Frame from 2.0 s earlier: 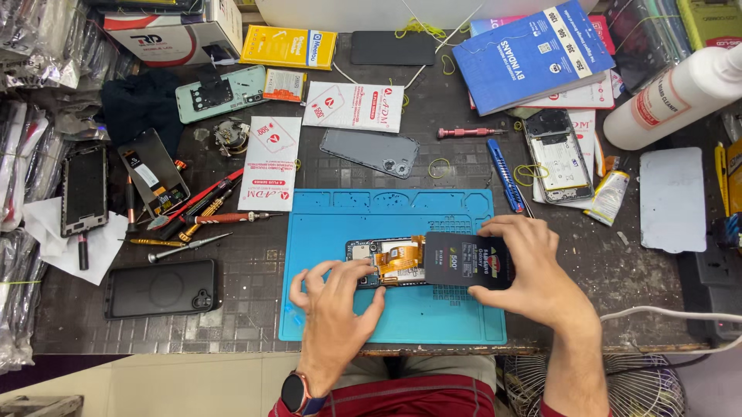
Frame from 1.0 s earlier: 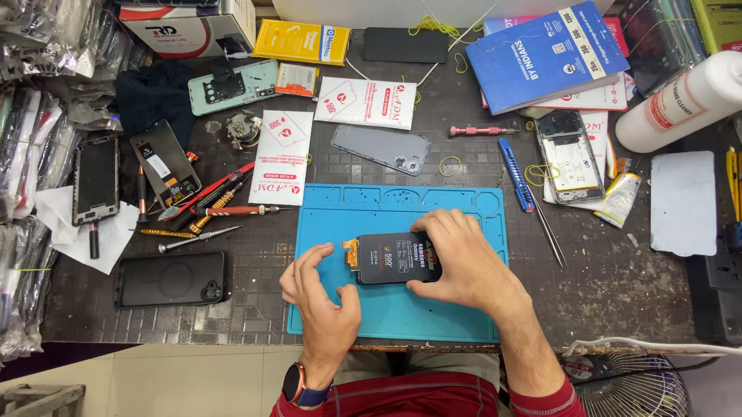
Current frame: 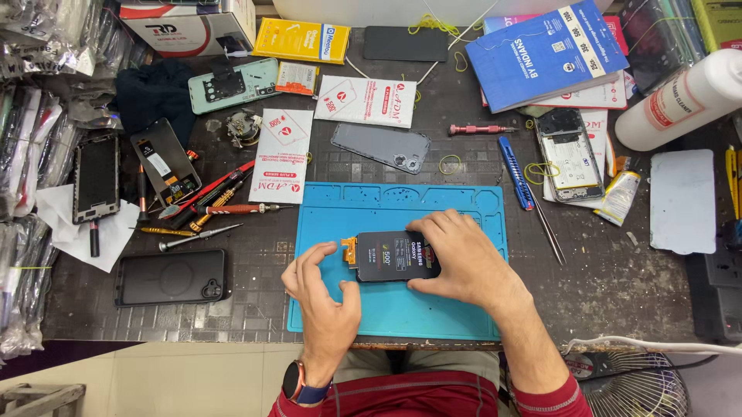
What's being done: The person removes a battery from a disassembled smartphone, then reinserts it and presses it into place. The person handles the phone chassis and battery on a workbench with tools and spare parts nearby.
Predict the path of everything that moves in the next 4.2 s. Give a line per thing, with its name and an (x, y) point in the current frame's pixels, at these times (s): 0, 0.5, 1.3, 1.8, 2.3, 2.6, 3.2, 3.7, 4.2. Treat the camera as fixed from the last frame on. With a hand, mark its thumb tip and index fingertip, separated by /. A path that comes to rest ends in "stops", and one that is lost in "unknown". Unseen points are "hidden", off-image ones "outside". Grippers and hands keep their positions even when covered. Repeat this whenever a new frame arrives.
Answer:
black phone display panel with printed film and orange flex cable: (398, 256) (399, 252) (401, 249) (415, 247) (411, 244) (409, 237) (419, 249) (424, 259) (423, 262)
left hand: (343, 284)/(331, 247) (340, 282)/(328, 248) (342, 274)/(311, 247) (407, 322)/(359, 289) (409, 261)/(416, 241) (404, 253)/(410, 235) (403, 250)/(407, 231) (403, 250)/(404, 231) (402, 247)/(401, 229)
right hand: (415, 285)/(412, 230) (416, 283)/(418, 227) (414, 280)/(426, 232) (425, 280)/(445, 228) (418, 274)/(439, 228) (411, 267)/(430, 225) (478, 223)/(478, 211) (471, 248)/(467, 237) (446, 282)/(469, 234)

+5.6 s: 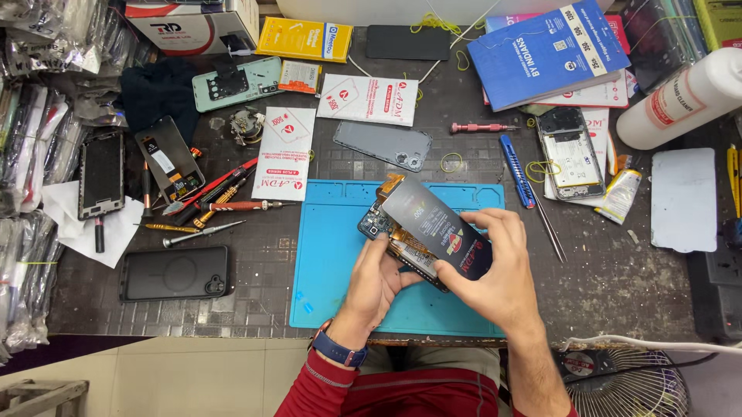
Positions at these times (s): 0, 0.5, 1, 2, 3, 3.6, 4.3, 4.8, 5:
black phone display panel with printed film and orange flex cable: (436, 227) (440, 229) (439, 231) (436, 233) (434, 235) (435, 234) (417, 242) stops
opened smartphone chassis with exposed circuit board and battery: (403, 249) (404, 251) (405, 253) (403, 254) (403, 254) (403, 254) (399, 264) hidden hidden
left hand: (382, 232)/(408, 222) (401, 238)/(409, 223) (410, 246)/(409, 227) (418, 248)/(413, 228) (418, 256)/(409, 230) (413, 252)/(407, 230) (387, 248)/(403, 227) (385, 239)/(404, 227) (381, 239)/(407, 226)
right hand: (442, 265)/(467, 217) (444, 268)/(470, 219) (443, 268)/(466, 221) (441, 270)/(464, 222) (439, 271)/(462, 223) (442, 270)/(461, 223) (421, 280)/(450, 229) (417, 281)/(447, 227) (419, 280)/(445, 225)

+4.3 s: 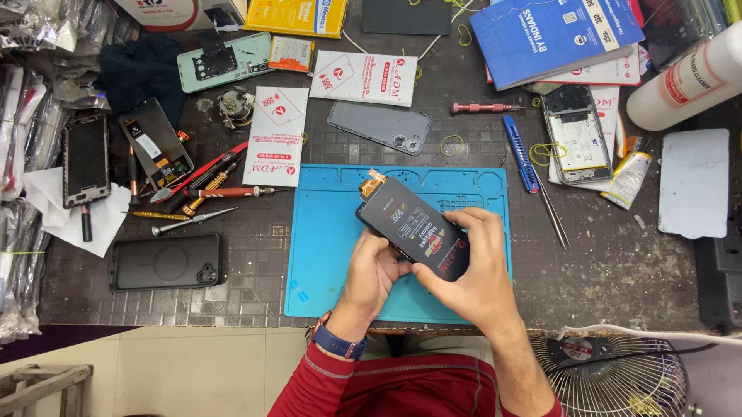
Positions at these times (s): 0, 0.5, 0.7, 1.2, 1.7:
black phone display panel with printed film and orange flex cable: (415, 228) (411, 228) (412, 227) (415, 226) (416, 280)
left hand: (384, 234)/(401, 212) (382, 225)/(402, 212) (377, 225)/(406, 212) (337, 219)/(405, 206) (352, 211)/(431, 255)
right hand: (419, 267)/(450, 215) (415, 268)/(446, 212) (417, 266)/(445, 210) (431, 262)/(445, 201) (458, 301)/(428, 235)

